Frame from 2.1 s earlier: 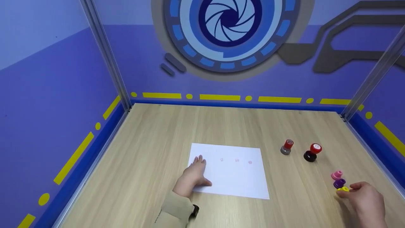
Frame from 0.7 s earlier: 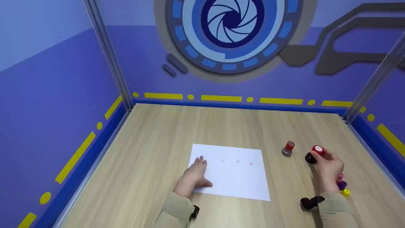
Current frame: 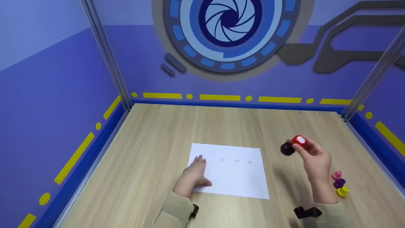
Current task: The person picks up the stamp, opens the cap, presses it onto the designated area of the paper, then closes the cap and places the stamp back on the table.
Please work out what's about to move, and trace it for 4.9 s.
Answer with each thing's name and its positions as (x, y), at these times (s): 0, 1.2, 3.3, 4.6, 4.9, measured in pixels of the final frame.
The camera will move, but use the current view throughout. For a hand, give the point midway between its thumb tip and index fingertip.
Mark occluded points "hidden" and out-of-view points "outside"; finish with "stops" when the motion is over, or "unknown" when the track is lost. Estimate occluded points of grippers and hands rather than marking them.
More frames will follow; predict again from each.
red and black stamp: (295, 143) (245, 160) hidden (225, 167) (225, 167)
black stamp cap: (286, 150) (235, 164) (217, 155) (208, 149) (209, 150)
left hand: (210, 173) (240, 164) (225, 157) (216, 151) (215, 151)
right hand: (298, 143) (251, 157) unknown

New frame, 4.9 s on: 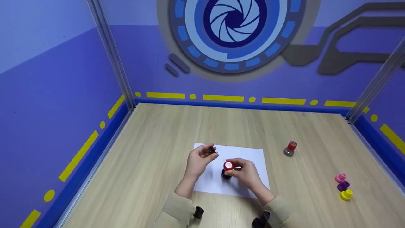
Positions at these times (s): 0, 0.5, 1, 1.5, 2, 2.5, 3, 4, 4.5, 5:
red and black stamp: (228, 168) (227, 169) (228, 168) (228, 168) (228, 169) (228, 169) (228, 169) (228, 169) (228, 168) (240, 151)
right hand: (227, 169) (227, 169) (227, 169) (227, 169) (227, 169) (227, 169) (227, 169) (227, 169) (227, 169) (243, 150)

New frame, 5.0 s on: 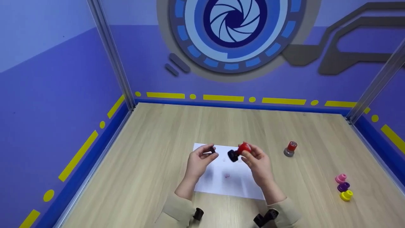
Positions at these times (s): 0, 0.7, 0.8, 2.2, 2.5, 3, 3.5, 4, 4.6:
red and black stamp: (240, 151) (237, 153) (237, 153) (299, 139) (324, 147) (323, 154) stops
black stamp cap: (212, 150) (225, 155) (225, 155) (289, 143) (316, 152) (316, 161) (318, 162) stops
left hand: (218, 152) (230, 159) (230, 159) (212, 175) stops
right hand: (243, 150) (242, 152) (242, 152) (302, 138) (326, 144) (328, 152) (309, 142) (293, 145) (291, 143)

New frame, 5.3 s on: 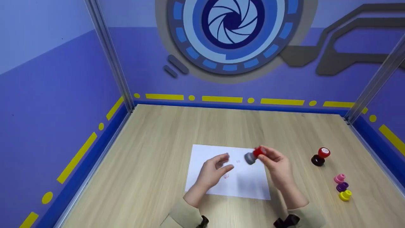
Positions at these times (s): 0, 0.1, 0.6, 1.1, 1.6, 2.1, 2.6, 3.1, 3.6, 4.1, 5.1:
red and grey stamp: (255, 155) (249, 158) (243, 162) (262, 154) (253, 169) (251, 172) (251, 172) (251, 172) (251, 172) (251, 172) (260, 153)
grey stamp cap: (249, 159) (242, 163) (234, 166) (227, 160) (220, 155) (216, 153) (216, 152) (215, 153) (215, 152) (215, 152) (222, 155)
left hand: (232, 163) (236, 163) (240, 167) (231, 162) (224, 157) (221, 155) (220, 154) (220, 154) (220, 154) (220, 154) (226, 157)
right hand: (260, 153) (254, 157) (247, 160) (266, 153) (253, 169) (252, 173) (252, 174) (252, 174) (252, 174) (252, 174) (263, 154)

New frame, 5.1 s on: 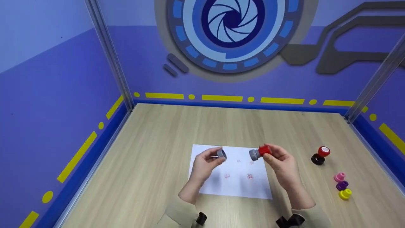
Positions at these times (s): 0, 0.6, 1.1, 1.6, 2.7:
red and grey stamp: (260, 152) (245, 160) (243, 162) (250, 158) (310, 162)
grey stamp cap: (221, 154) (231, 163) (233, 164) (241, 160) (305, 168)
left hand: (226, 156) (238, 164) (239, 166) (230, 165) (210, 175)
right hand: (263, 153) (250, 160) (246, 163) (253, 158) (311, 161)

